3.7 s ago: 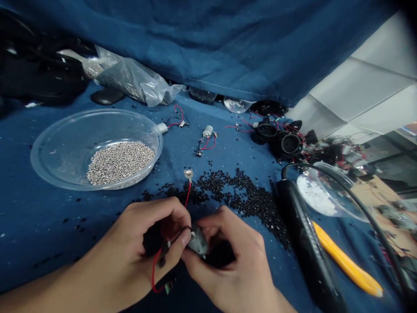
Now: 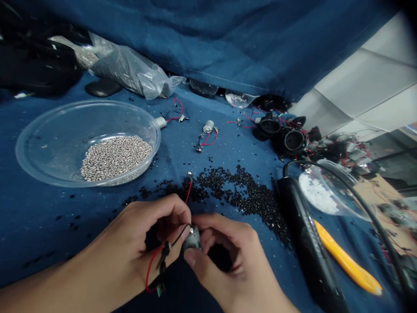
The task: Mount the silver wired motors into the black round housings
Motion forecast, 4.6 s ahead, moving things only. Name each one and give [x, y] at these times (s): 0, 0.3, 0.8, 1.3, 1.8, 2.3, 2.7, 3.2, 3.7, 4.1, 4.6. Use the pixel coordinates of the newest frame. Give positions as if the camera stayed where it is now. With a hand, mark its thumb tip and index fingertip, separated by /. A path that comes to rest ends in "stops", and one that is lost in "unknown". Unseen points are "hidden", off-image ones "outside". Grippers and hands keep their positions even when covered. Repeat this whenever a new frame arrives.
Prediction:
left hand: [190, 227]/[184, 241] [191, 230]/[189, 237] [193, 230]/[187, 238] [194, 233]/[183, 250] [192, 237]/[185, 249] [196, 235]/[187, 248] [196, 232]/[186, 247] [195, 232]/[187, 247] [192, 234]/[187, 248] [191, 229]/[190, 243] [188, 241]/[190, 242]
right hand: [186, 254]/[181, 233] [180, 253]/[187, 223] [178, 251]/[190, 235] [179, 245]/[188, 241] [179, 248]/[192, 238] [178, 250]/[192, 240] [176, 256]/[191, 238] [175, 254]/[190, 240] [175, 255]/[192, 240] [175, 257]/[188, 238] [173, 258]/[184, 241]

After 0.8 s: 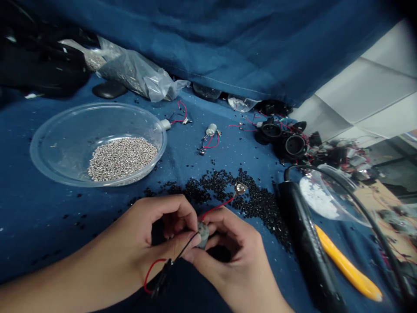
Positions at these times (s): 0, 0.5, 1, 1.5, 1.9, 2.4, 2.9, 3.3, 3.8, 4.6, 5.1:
silver motor with red and black wires: [201, 235] [201, 237] [202, 237] [202, 237] [201, 238] [201, 238] [202, 237] [201, 238] [199, 239] [213, 234] [212, 240]
left hand: [197, 231]/[191, 239] [198, 234]/[188, 251] [197, 238]/[190, 250] [201, 236]/[191, 248] [201, 233]/[190, 248] [199, 233]/[191, 248] [196, 235]/[191, 248] [195, 230]/[194, 244] [192, 242]/[193, 243] [188, 261]/[213, 250] [190, 265]/[212, 257]
right hand: [182, 252]/[194, 236] [183, 246]/[191, 242] [183, 248]/[195, 239] [183, 250]/[196, 241] [180, 257]/[195, 239] [179, 255]/[194, 241] [179, 255]/[195, 241] [179, 258]/[192, 239] [178, 258]/[187, 242] [200, 240]/[198, 237] [203, 231]/[207, 236]

